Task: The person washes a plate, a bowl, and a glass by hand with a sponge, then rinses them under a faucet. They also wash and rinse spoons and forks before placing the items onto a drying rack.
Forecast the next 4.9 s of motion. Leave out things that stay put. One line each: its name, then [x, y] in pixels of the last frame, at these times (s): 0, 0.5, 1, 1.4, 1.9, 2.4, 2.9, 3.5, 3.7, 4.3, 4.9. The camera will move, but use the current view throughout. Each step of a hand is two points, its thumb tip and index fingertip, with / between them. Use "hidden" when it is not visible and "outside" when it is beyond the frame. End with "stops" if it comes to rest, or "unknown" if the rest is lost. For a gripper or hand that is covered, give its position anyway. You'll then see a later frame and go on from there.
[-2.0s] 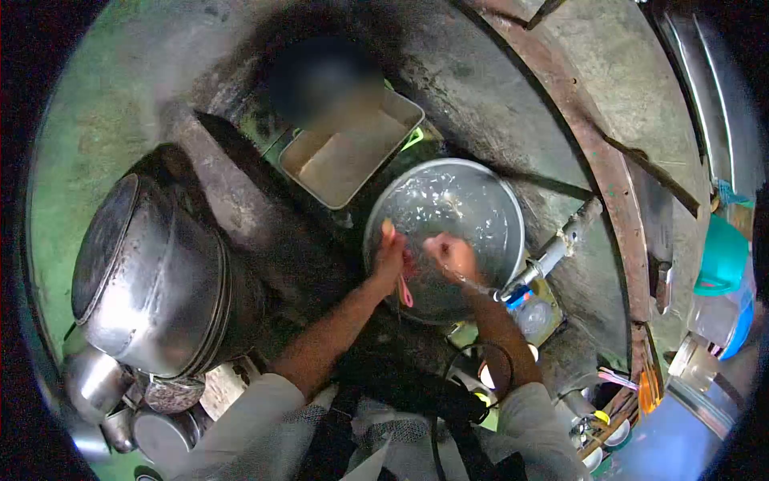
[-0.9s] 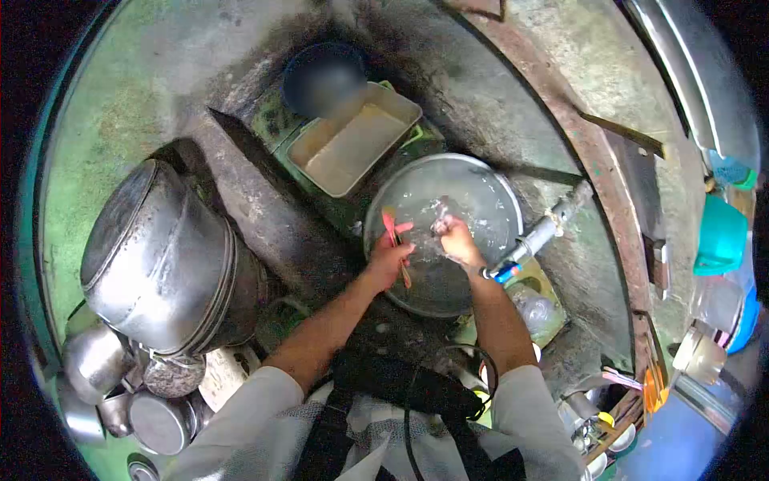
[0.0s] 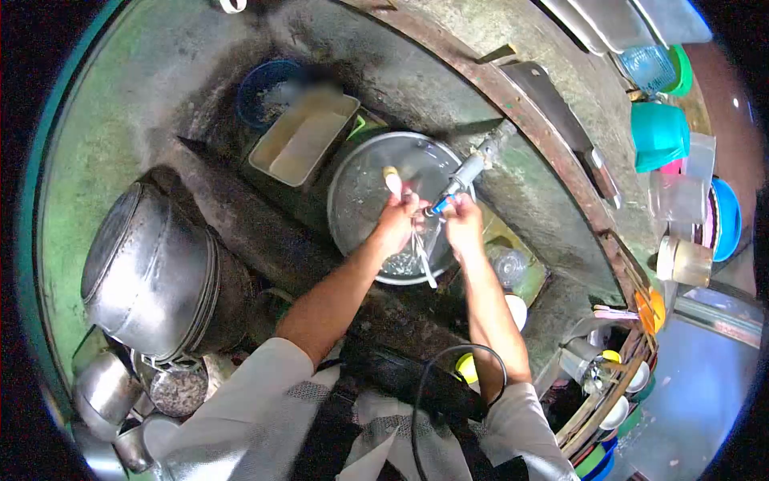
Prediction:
bunch of plastic and metal spoons: [406, 220] [413, 203] [417, 212] [411, 206] [416, 212] [405, 218] [401, 219] [409, 216] [422, 234] [455, 280] [577, 430]
left hand: [414, 190]/[413, 182] [420, 184]/[426, 182] [430, 205]/[445, 208] [419, 195]/[437, 206] [422, 197]/[422, 186] [418, 222]/[420, 210] [427, 213]/[427, 201] [420, 185]/[429, 185] [428, 213]/[432, 213] [449, 269]/[447, 271] [551, 415]/[559, 407]
right hand: [443, 201]/[443, 201] [424, 230]/[424, 228] [423, 232]/[430, 219] [430, 225]/[430, 225] [479, 245]/[474, 249] [425, 223]/[440, 202] [398, 204]/[404, 182] [425, 232]/[423, 234] [425, 254]/[429, 249] [496, 346]/[495, 336] [565, 411]/[569, 405]

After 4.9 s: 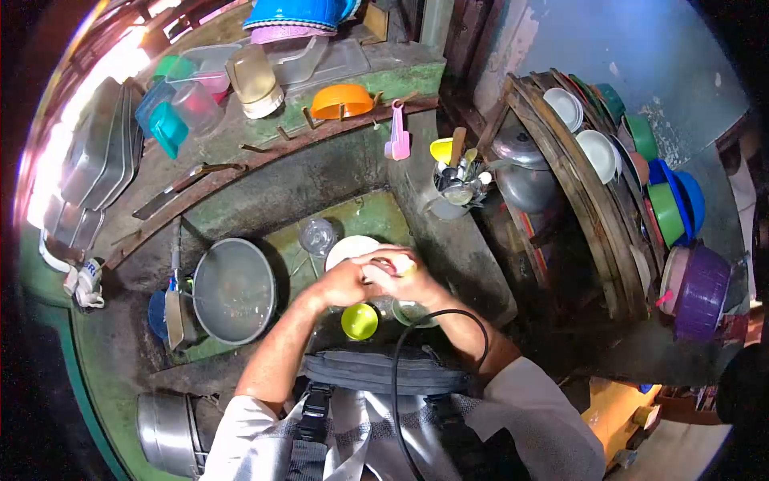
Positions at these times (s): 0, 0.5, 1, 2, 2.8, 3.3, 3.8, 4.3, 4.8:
bunch of plastic and metal spoons: [387, 265] [475, 156] [448, 169] [454, 174] [451, 176] [458, 180] stops
clear drinking glass: hidden hidden hidden hidden hidden hidden [227, 287] [216, 295] [204, 305]
left hand: [386, 284]/[392, 265] [328, 302]/[330, 306] [295, 339]/[298, 343] [261, 343]/[265, 346] [244, 326]/[247, 327] [261, 302]/[260, 306] [209, 294]/[213, 294] [212, 299]/[195, 284] [195, 291]/[193, 287]
right hand: [368, 267]/[362, 258] [466, 141]/[471, 148] [441, 176]/[444, 170] [447, 161]/[453, 164] [449, 160]/[455, 151] [361, 242]/[365, 240] [277, 256]/[279, 250] [274, 269]/[276, 262] [287, 284]/[286, 271]

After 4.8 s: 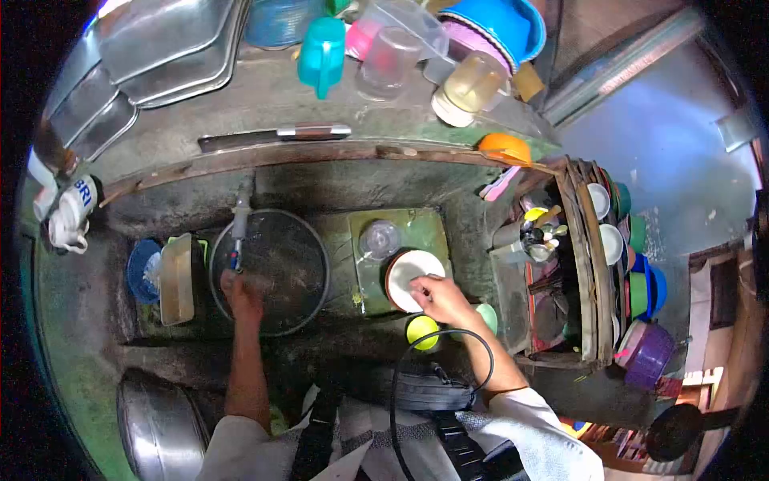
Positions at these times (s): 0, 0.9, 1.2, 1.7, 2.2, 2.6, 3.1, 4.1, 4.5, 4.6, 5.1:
clear drinking glass: [244, 286] [573, 191] [544, 177] stops
clear drinking glass: hidden hidden hidden hidden [275, 282] [260, 279] [237, 270] [567, 171] [532, 169] [527, 171] hidden
left hand: [244, 269]/[234, 260] [347, 316]/[351, 315] [279, 310]/[279, 307] [295, 251]/[284, 244] [268, 281]/[262, 281] [263, 276]/[259, 266] [262, 268]/[236, 253] [349, 314]/[368, 312] [307, 335]/[325, 332] [303, 332]/[320, 329] [263, 293]/[259, 291]
right hand: [413, 296]/[411, 282] [566, 184]/[589, 182] [534, 168]/[561, 162] [509, 294]/[524, 273] [472, 270]/[480, 246] [459, 273]/[466, 246] [464, 287]/[474, 263] [557, 173]/[564, 150] [531, 176]/[539, 152] [531, 177]/[546, 152] [441, 272]/[441, 259]

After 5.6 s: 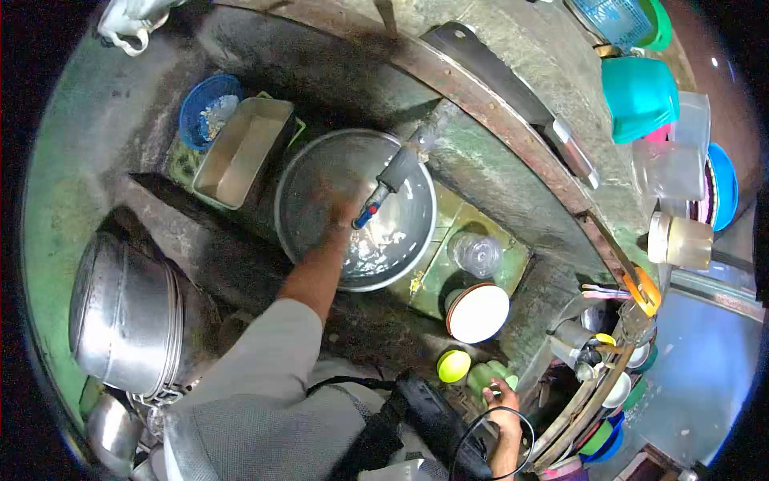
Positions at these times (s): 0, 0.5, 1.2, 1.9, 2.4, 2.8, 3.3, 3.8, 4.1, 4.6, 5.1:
clear drinking glass: hidden [371, 219] [310, 230] [338, 211] [543, 405] [647, 356] [654, 347] [654, 349] [658, 346] [635, 381] [542, 437]
left hand: [358, 191]/[342, 175] [361, 221]/[359, 200] [345, 235]/[326, 205] [328, 209]/[342, 200] [537, 415]/[564, 391] [454, 377]/[461, 349] [338, 345]/[335, 332] [342, 347]/[339, 335] [341, 347]/[340, 335] [563, 390]/[577, 373] [648, 326]/[664, 315]
right hand: [487, 388]/[494, 377] [483, 377]/[488, 367] [486, 379]/[493, 367] [501, 404]/[504, 394] [531, 405]/[570, 389] [645, 345]/[661, 354] [652, 337]/[667, 344] [650, 337]/[666, 347] [655, 334]/[670, 343] [628, 377]/[646, 371] [532, 433]/[552, 427]

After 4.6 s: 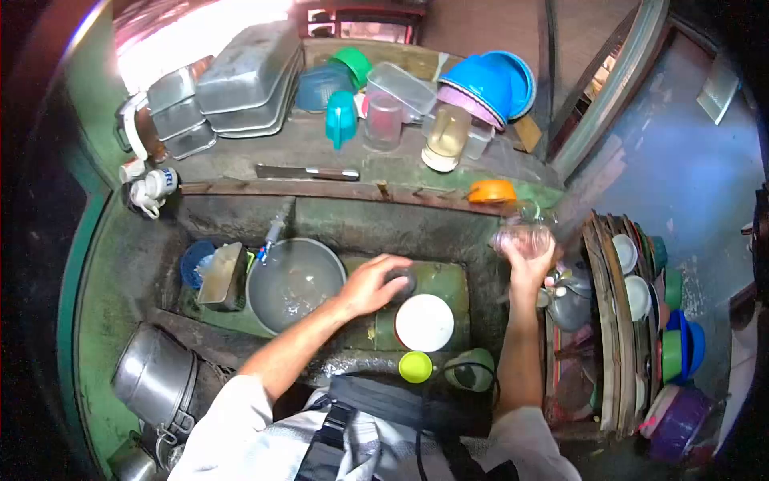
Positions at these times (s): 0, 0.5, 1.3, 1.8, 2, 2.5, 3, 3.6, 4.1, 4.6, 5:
clear drinking glass: [526, 240] [534, 377] [540, 342] [496, 201] [488, 211] hidden hidden hidden hidden hidden hidden
orange plastic bowl: [491, 191] [505, 194] [514, 152] stops
bunch of forks and other cutlery: hidden hidden hidden hidden hidden hidden hidden [303, 303] [283, 290] [263, 283] [260, 284]
left hand: [407, 280]/[409, 263] [503, 202]/[516, 183] [506, 166]/[511, 159] [295, 340]/[295, 339] [278, 317]/[278, 316] [303, 305]/[294, 306] [299, 309]/[308, 309] [304, 300]/[309, 306] [286, 278]/[293, 285] [255, 265]/[265, 273] [260, 275]/[268, 277]
right hand: [504, 242]/[534, 225] [513, 376]/[538, 361] [517, 346]/[541, 327] [478, 196]/[507, 177] [473, 203]/[499, 184] [408, 322]/[416, 307] [320, 302]/[323, 302] [310, 317]/[309, 315] [299, 301]/[300, 301] [304, 298]/[302, 296] [321, 274]/[319, 277]

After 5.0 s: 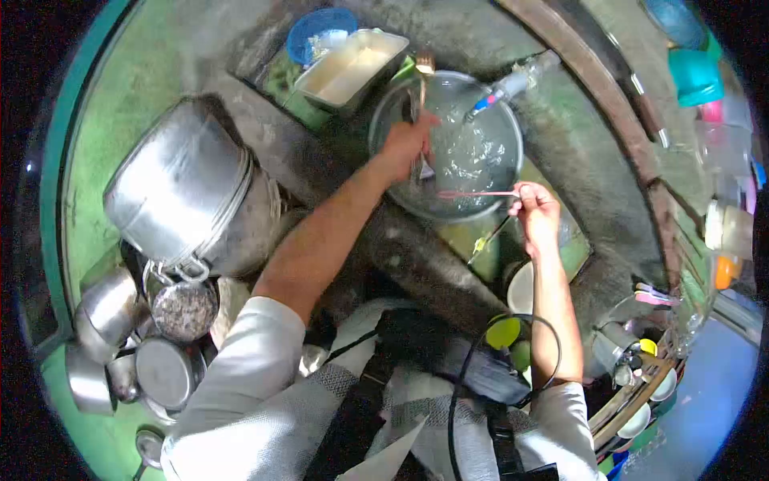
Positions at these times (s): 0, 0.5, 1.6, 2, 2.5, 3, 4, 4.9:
bunch of forks and other cutlery: [421, 123] [448, 132] [461, 147] [444, 151] [457, 147] [371, 128] [439, 153] [455, 158]
left hand: [431, 113]/[438, 120] [456, 119]/[463, 128] [471, 160]/[464, 161] [468, 129]/[470, 127] [474, 134]/[477, 141] [391, 103]/[395, 111] [457, 139]/[461, 141] [477, 157]/[473, 155]
right hand: [520, 182]/[513, 182] [475, 142]/[478, 141] [478, 112]/[475, 118] [445, 104]/[450, 100] [450, 191]/[451, 197] [470, 171]/[471, 171] [467, 139]/[459, 137] [483, 216]/[487, 213]

